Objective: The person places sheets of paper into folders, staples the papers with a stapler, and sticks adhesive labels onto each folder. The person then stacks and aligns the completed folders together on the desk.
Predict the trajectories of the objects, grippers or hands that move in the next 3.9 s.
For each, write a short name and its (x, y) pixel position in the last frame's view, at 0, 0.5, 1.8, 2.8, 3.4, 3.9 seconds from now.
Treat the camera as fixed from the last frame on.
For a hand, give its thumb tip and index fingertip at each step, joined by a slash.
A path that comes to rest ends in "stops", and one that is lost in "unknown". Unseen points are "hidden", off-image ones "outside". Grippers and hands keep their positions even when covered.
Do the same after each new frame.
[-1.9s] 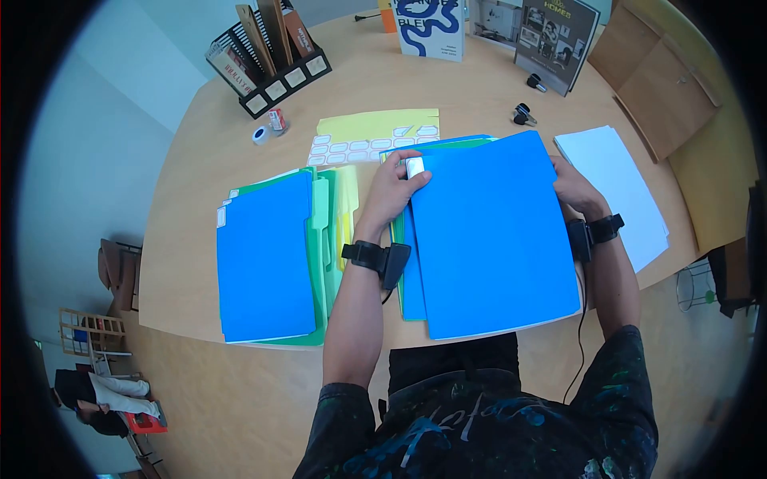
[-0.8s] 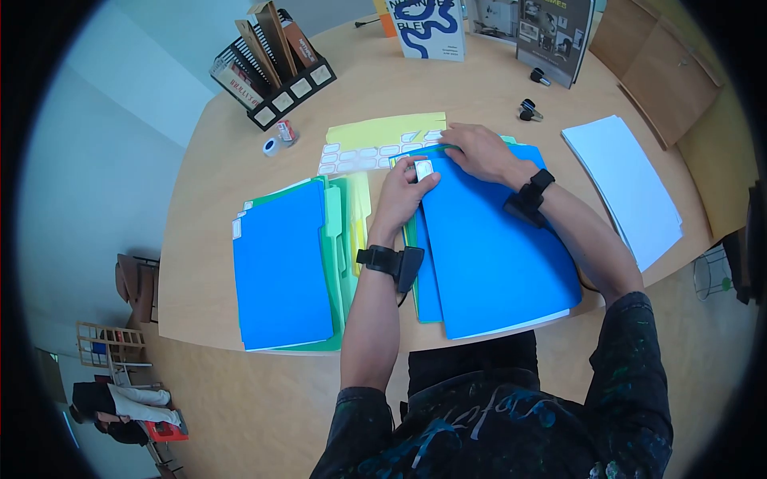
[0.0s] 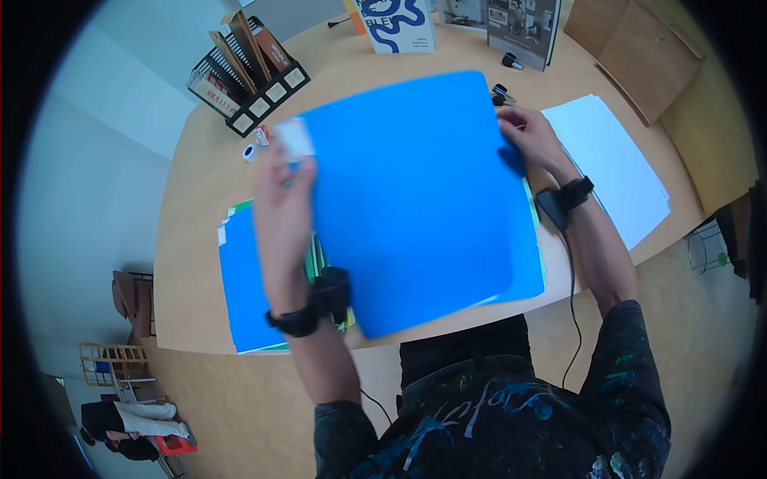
blue folder with white label: (407, 201) (278, 255) (244, 277) stops
blue folder with white label: (525, 257) (525, 257) (412, 237) (409, 241) (389, 242) (392, 242)
white sheet of paper: (611, 165) (611, 165) (618, 163) (543, 91) (451, 198) (466, 221)
left hand: (308, 160)/(280, 142) (221, 224)/(210, 218) (355, 164)/(367, 160) (363, 169)/(374, 163) (350, 176)/(360, 169) (348, 177)/(357, 170)
right hand: (494, 124)/(494, 117) (490, 155)/(500, 126) (555, 124)/(564, 130) (549, 101)/(547, 94) (480, 200)/(466, 169) (490, 256)/(460, 197)

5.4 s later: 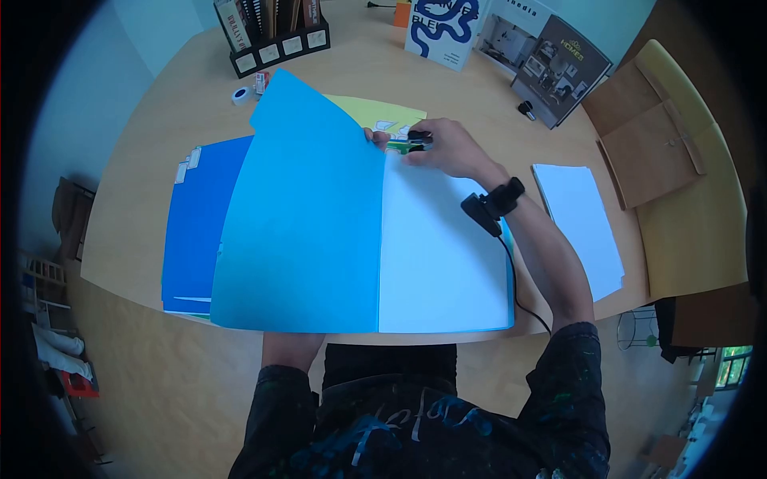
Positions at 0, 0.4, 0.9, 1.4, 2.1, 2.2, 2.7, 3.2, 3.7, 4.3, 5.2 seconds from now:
blue folder with white label: (360, 234) (359, 234) (360, 234) (359, 235) (458, 247) (455, 247) (452, 241) (449, 243) (438, 246) (434, 247) (441, 230)
small black stapler: (416, 141) (438, 128) (509, 139) stops
left hand: (359, 146)/(363, 143) (368, 140)/(369, 138) (378, 138)/(377, 137) (382, 135)/(377, 133) (414, 162)/(405, 139) (406, 163)/(395, 145) (400, 165)/(396, 147) (402, 173)/(393, 139) (393, 157)/(393, 138) (404, 167)/(401, 144) (400, 163)/(393, 146)
right hand: (410, 156)/(417, 132) (424, 144)/(436, 123) (493, 141)/(508, 134) (498, 165)/(511, 163) (508, 177)/(503, 180) (503, 176)/(500, 182) (521, 158)/(521, 161) (421, 149)/(417, 133) (400, 160)/(408, 142) (423, 138)/(422, 137) (503, 162)/(501, 156)

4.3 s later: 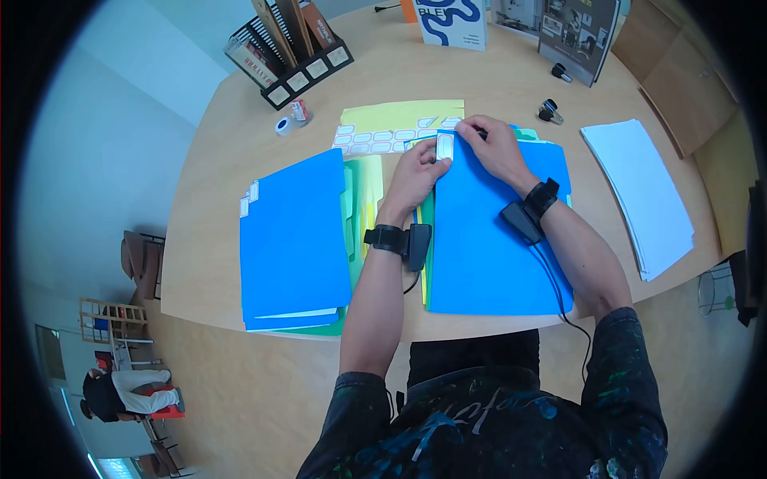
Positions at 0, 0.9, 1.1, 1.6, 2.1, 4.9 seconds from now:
blue folder with white label: (497, 234) (502, 215) (494, 206) (278, 222) (299, 237) (272, 248)
left hand: (452, 160)/(444, 138) (447, 157)/(437, 141) (424, 143)/(405, 118) (207, 193)/(201, 183) (249, 178)/(240, 174) unknown
right hand: (462, 127)/(462, 126) (547, 133)/(545, 127) (560, 120)/(547, 129) (538, 150)/(541, 143) (538, 153)/(553, 141) (604, 142)/(609, 145)

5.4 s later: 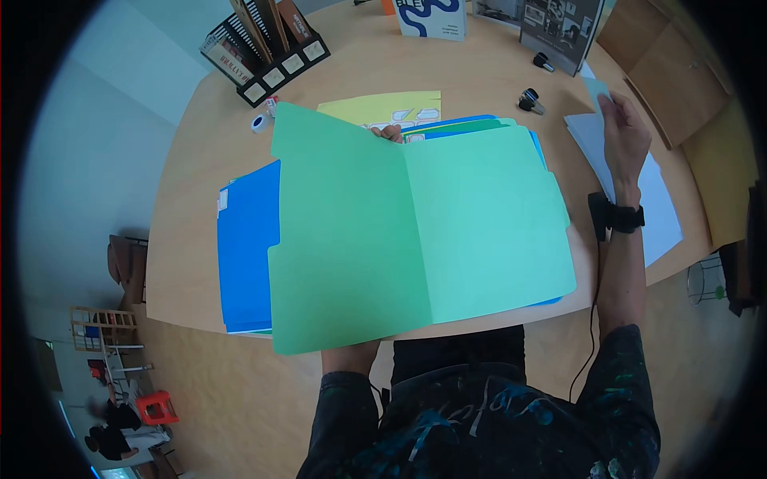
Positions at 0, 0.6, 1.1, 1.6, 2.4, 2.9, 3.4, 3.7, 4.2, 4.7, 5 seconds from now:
green folder with white label: hidden (391, 235) (401, 236) (404, 233) (406, 230) (406, 230) (406, 229) (408, 229) (405, 232) (410, 237) (497, 223)
white sheet of paper: (606, 132) (475, 231) (485, 222) (492, 221) (491, 226) (491, 226) (491, 226) (491, 226) (491, 226) (491, 226) hidden
small black stapler: (531, 102) (531, 102) (531, 102) (531, 102) (530, 98) (428, 128) (525, 84) (539, 90) stops
right hand: (602, 101)/(606, 96) (524, 252)/(515, 241) (513, 244)/(488, 186) (517, 243)/(496, 186) (523, 106)/(533, 93) (431, 144)/(424, 120) (508, 91)/(517, 84) (523, 94)/(536, 89) (516, 171)/(509, 133) (515, 198)/(502, 152) (520, 189)/(518, 142)

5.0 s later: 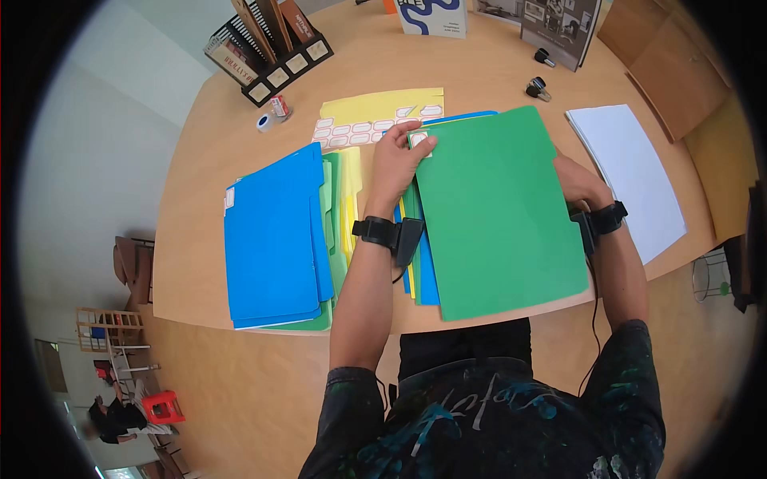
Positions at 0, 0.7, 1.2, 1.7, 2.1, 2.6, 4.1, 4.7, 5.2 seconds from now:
green folder with white label: (501, 218) (494, 220) (486, 225) (478, 227) (473, 213) (472, 187) (267, 240) (258, 249) (258, 249)
blue folder with white label: (429, 278) (429, 278) (429, 278) (429, 278) (429, 278) (429, 278) (429, 278) (481, 215) (477, 218)
left hand: (434, 139)/(422, 125) (438, 151)/(420, 127) (428, 139)/(419, 128) (429, 138)/(417, 128) (431, 137)/(420, 124) (409, 125)/(394, 117) (230, 205)/(216, 205) (403, 141)/(393, 136) (415, 150)/(391, 135)
right hand: (523, 183)/(521, 137) (474, 106)/(467, 88) (431, 116)/(431, 103) (421, 135)/(427, 131) (504, 108)/(511, 91) (518, 126)/(518, 122) (510, 134)/(507, 139) (527, 142)/(540, 120) (519, 133)/(520, 128)

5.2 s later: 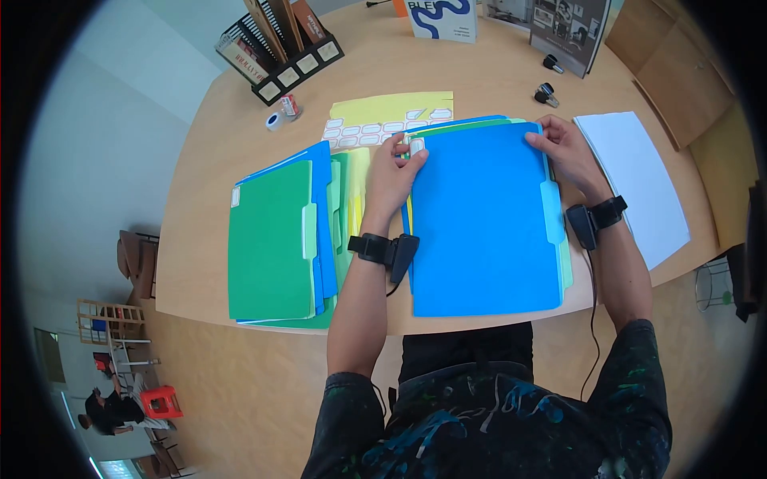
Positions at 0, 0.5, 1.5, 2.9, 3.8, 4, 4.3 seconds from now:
blue folder with white label: (484, 222) (485, 227) (420, 235) (427, 236) (413, 234) stops
white sheet of paper: (636, 184) (636, 184) (636, 184) (612, 136) (495, 217) (495, 226) hidden
left hand: (425, 152)/(401, 137) (422, 145)/(415, 131) (389, 135)/(404, 126) (386, 157)/(400, 147) (379, 160)/(392, 149) stops
right hand: (528, 137)/(529, 132) (536, 125)/(529, 136) (537, 132)/(534, 136) (599, 113)/(607, 117) (515, 234)/(497, 170) (511, 242)/(489, 177) unknown

